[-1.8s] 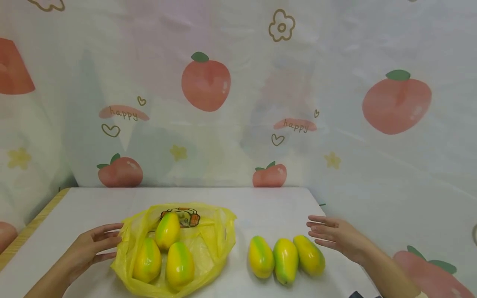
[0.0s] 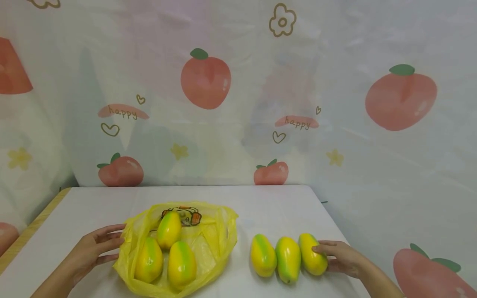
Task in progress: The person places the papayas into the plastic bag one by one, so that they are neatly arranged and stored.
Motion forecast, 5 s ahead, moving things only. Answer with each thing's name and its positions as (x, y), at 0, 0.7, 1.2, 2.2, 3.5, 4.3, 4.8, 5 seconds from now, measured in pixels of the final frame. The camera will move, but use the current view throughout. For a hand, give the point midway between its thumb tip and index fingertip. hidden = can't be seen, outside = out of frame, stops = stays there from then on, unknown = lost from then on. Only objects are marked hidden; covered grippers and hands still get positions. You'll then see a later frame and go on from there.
yellow-green papaya: (313, 254) (317, 245) (313, 229) (272, 208) (226, 206) (205, 213) (197, 217) (195, 218)
right hand: (323, 245) (328, 238) (323, 224) (283, 201) (237, 197) (216, 205) (207, 210) (205, 211)

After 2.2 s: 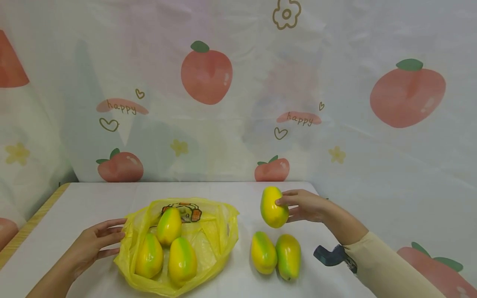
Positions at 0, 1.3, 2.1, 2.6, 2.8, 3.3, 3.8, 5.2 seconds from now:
yellow-green papaya: (274, 207) (227, 204) (205, 211) (197, 215) (195, 216) (190, 213) (191, 216) (192, 225)
right hand: (285, 199) (238, 195) (217, 202) (208, 207) (205, 209) (199, 206) (199, 211) (203, 219)

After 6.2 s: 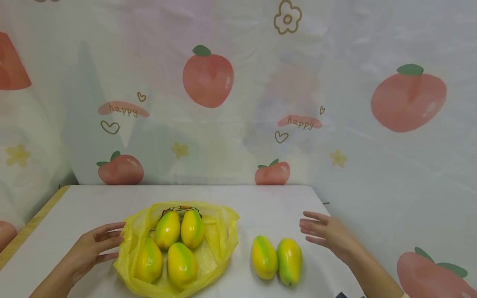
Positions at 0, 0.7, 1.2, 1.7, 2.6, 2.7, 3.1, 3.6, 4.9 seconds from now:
yellow-green papaya: (289, 262) (290, 263) (289, 262) (291, 261) (267, 246) (260, 246) (229, 240) (208, 237) (204, 257)
right hand: (308, 217) (300, 251) (300, 250) (304, 250) (282, 234) (274, 232) (244, 227) (223, 226) (216, 250)

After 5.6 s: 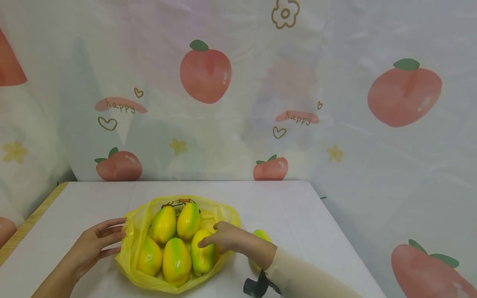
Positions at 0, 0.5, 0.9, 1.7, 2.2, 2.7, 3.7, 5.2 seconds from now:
yellow-green papaya: (260, 247) (260, 247) (260, 247) (263, 252) (261, 249) (259, 217) (218, 202) (210, 218)
right hand: (215, 237) (262, 211) (280, 232) (274, 242) (274, 239) (270, 209) (229, 196) (221, 212)

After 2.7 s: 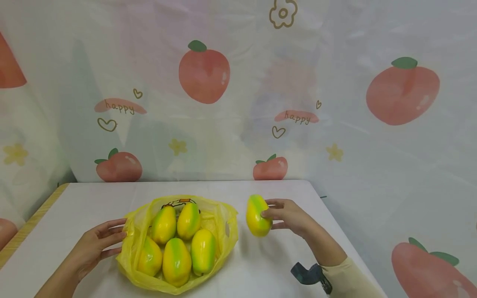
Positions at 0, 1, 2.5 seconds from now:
yellow-green papaya: (258, 216) (218, 201) (210, 218)
right hand: (270, 208) (229, 196) (220, 212)

